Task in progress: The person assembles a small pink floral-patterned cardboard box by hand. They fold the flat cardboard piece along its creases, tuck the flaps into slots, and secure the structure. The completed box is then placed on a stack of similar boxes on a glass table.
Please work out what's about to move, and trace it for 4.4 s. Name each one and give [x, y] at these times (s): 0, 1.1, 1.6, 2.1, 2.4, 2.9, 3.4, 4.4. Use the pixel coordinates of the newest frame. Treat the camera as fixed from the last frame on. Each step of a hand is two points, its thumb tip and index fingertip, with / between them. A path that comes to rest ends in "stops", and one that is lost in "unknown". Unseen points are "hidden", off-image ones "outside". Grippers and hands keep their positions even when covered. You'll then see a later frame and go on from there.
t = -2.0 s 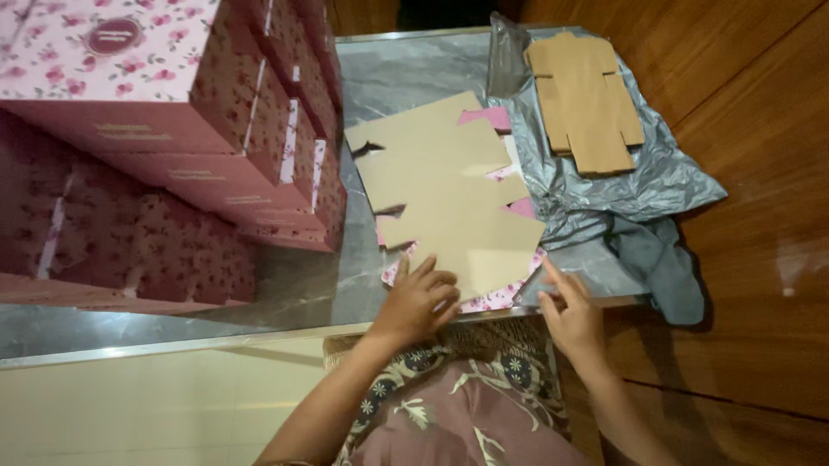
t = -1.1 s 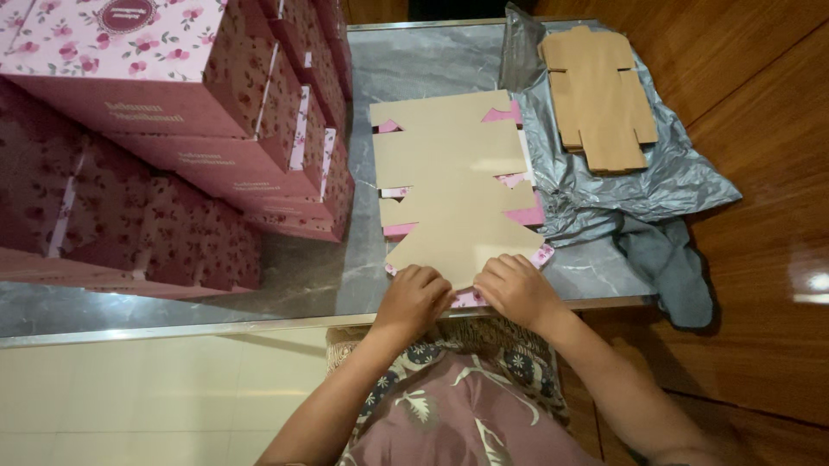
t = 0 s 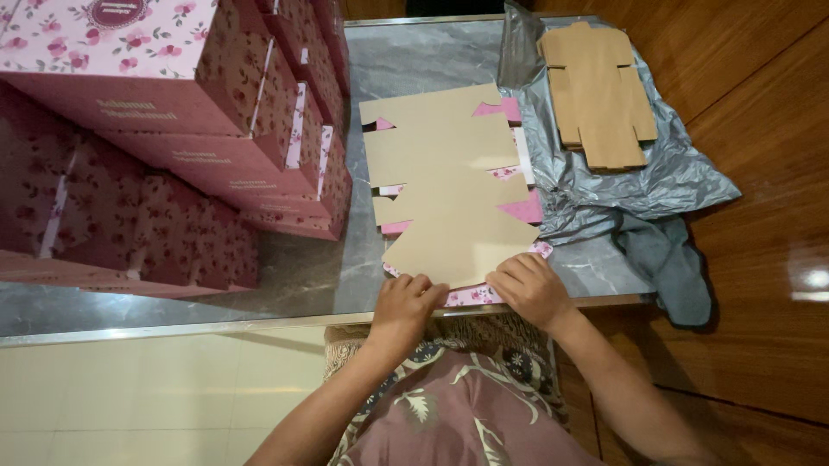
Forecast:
left hand: [434, 304]/[443, 289] [448, 298]/[465, 285] [439, 320]/[441, 282] [454, 302]/[444, 270] [461, 281]/[444, 277] [413, 271]/[383, 236] [417, 272]/[414, 263] [495, 265]/[499, 228]
right hand: [493, 284]/[492, 278] [480, 279]/[501, 272] [501, 271]/[510, 264] [483, 292]/[488, 263] [477, 275]/[498, 267] [509, 268]/[551, 228] [537, 241]/[568, 212] [504, 251]/[520, 219]

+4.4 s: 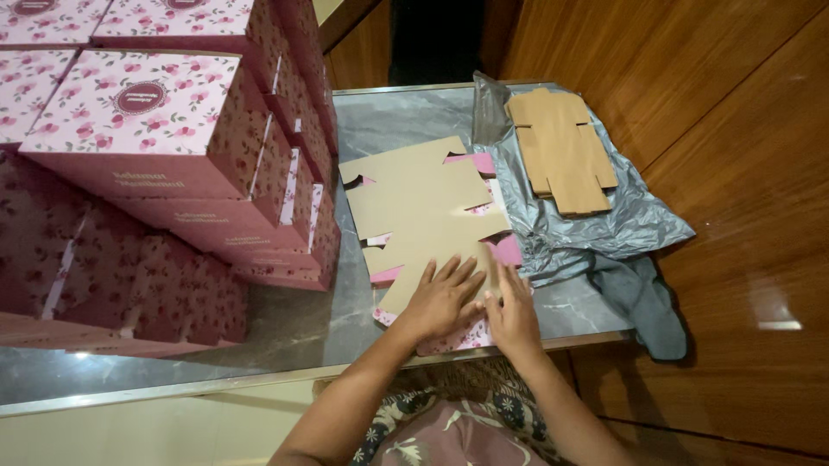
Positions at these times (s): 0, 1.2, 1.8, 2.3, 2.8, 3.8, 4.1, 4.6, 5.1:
pink floral cardboard box blank: [425, 228] [428, 235] [425, 235] [425, 234] [424, 235] [441, 224] [439, 229] stops
left hand: [479, 307]/[482, 271] [424, 292]/[414, 253] [371, 307]/[343, 283] [383, 302]/[362, 273] [390, 307]/[348, 276] [392, 314]/[373, 278] [374, 286]/[369, 261] [453, 293]/[414, 259] [475, 293]/[442, 259]
right hand: [487, 292]/[500, 262] [504, 272]/[510, 239] [460, 307]/[457, 284] [425, 331]/[423, 294] [427, 321]/[430, 315] [453, 344]/[442, 284] [444, 336]/[435, 292] [446, 336]/[430, 298] [455, 341]/[437, 303]

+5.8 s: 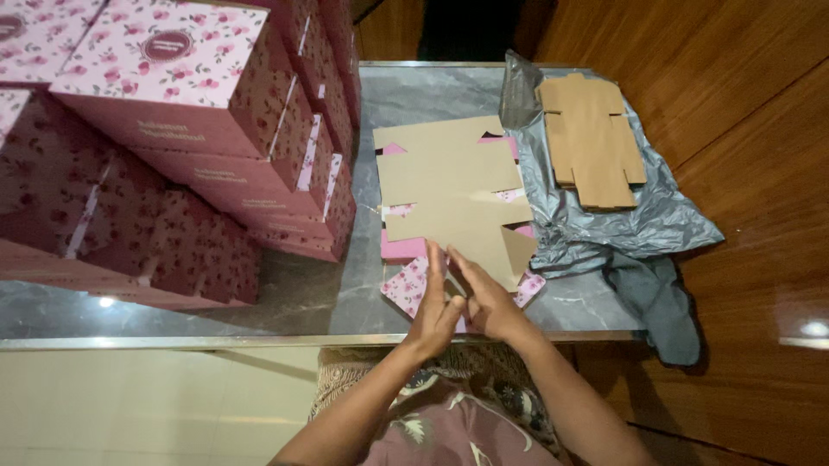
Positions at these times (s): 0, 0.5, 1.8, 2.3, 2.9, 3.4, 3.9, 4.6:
pink floral cardboard box blank: [453, 207] [457, 203] [472, 215] [471, 216] [473, 216] [474, 216] [473, 213] [469, 238]
left hand: [460, 295]/[430, 244] [428, 301]/[441, 232] [435, 252]/[393, 199] [438, 245]/[410, 196] [469, 323]/[466, 251] [470, 318]/[467, 249] [453, 293]/[442, 231] [402, 291]/[419, 296]
right hand: [472, 301]/[451, 247] [554, 255]/[535, 219] [524, 234]/[548, 211] [465, 290]/[466, 240] [461, 299]/[475, 240] [463, 303]/[477, 251] [480, 296]/[497, 245] [543, 321]/[526, 288]

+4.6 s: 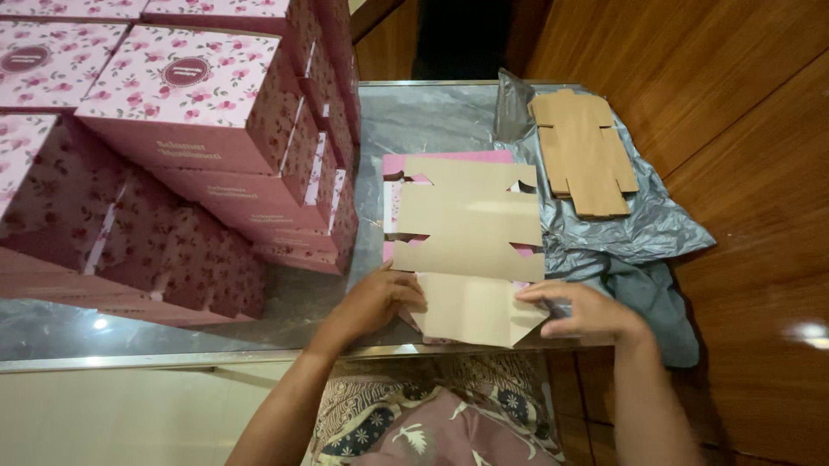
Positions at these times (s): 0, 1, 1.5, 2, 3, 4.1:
pink floral cardboard box blank: [468, 249] [468, 245] [471, 227] [469, 231] [474, 221] [476, 220]
left hand: [404, 302]/[421, 307] [422, 288]/[430, 279] [392, 241]/[402, 223] [424, 239]/[409, 214] [454, 302]/[458, 249] [437, 271]/[426, 227]
right hand: [543, 328]/[525, 296] [573, 295]/[539, 259] [525, 261]/[523, 257] [514, 250]/[534, 226] [469, 294]/[481, 244] [492, 290]/[511, 242]

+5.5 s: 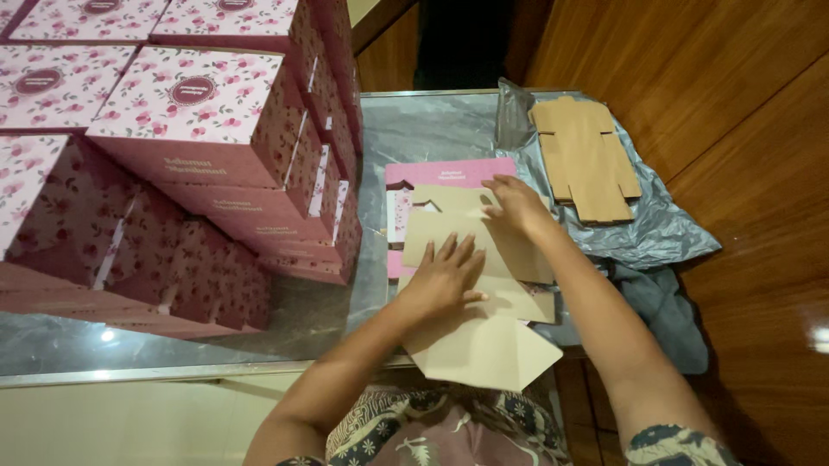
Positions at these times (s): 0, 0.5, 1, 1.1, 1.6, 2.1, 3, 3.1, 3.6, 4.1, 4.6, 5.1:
pink floral cardboard box blank: [482, 282] [482, 283] [482, 294] [480, 296] [476, 295] [474, 297] [487, 281] [486, 290] [487, 259] [495, 252] [491, 247] [491, 243]
left hand: [483, 308]/[480, 253] [482, 296]/[480, 245] [479, 292]/[480, 247] [480, 291]/[476, 258] [476, 263]/[458, 218] [466, 268]/[444, 217] [389, 225]/[394, 226] [377, 243]/[380, 230] [383, 290]/[382, 265] [407, 324]/[410, 296] [403, 329]/[411, 301] [413, 316]/[418, 299]
right hand: [486, 213]/[485, 185] [488, 202]/[486, 193] [482, 238]/[468, 216] [479, 249]/[467, 223] [473, 261]/[468, 225] [487, 261]/[504, 221] [566, 312]/[587, 269] [570, 318]/[589, 274] [592, 225]/[603, 190] [480, 325]/[466, 296] [436, 308]/[428, 293] [435, 304]/[429, 287]

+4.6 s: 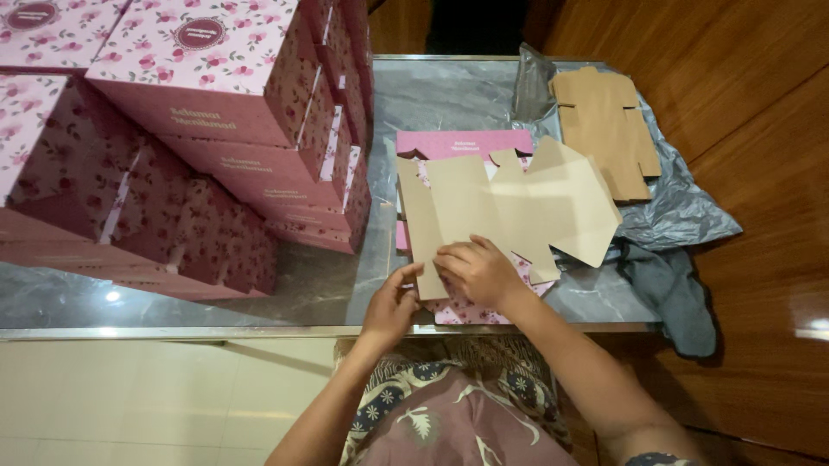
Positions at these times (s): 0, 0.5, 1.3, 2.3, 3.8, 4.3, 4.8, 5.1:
left hand: [409, 296]/[419, 269] [421, 283]/[427, 267] [418, 266]/[417, 259] [429, 257]/[406, 234] [447, 268]/[447, 257] [454, 261]/[460, 230] [465, 264]/[470, 253] [466, 278]/[489, 248]
right hand: [445, 277]/[437, 261] [444, 273]/[439, 256] [440, 259]/[442, 252] [493, 290]/[489, 261] [500, 264]/[492, 245] [490, 257]/[501, 218] [500, 248]/[510, 205] [564, 290]/[544, 248]

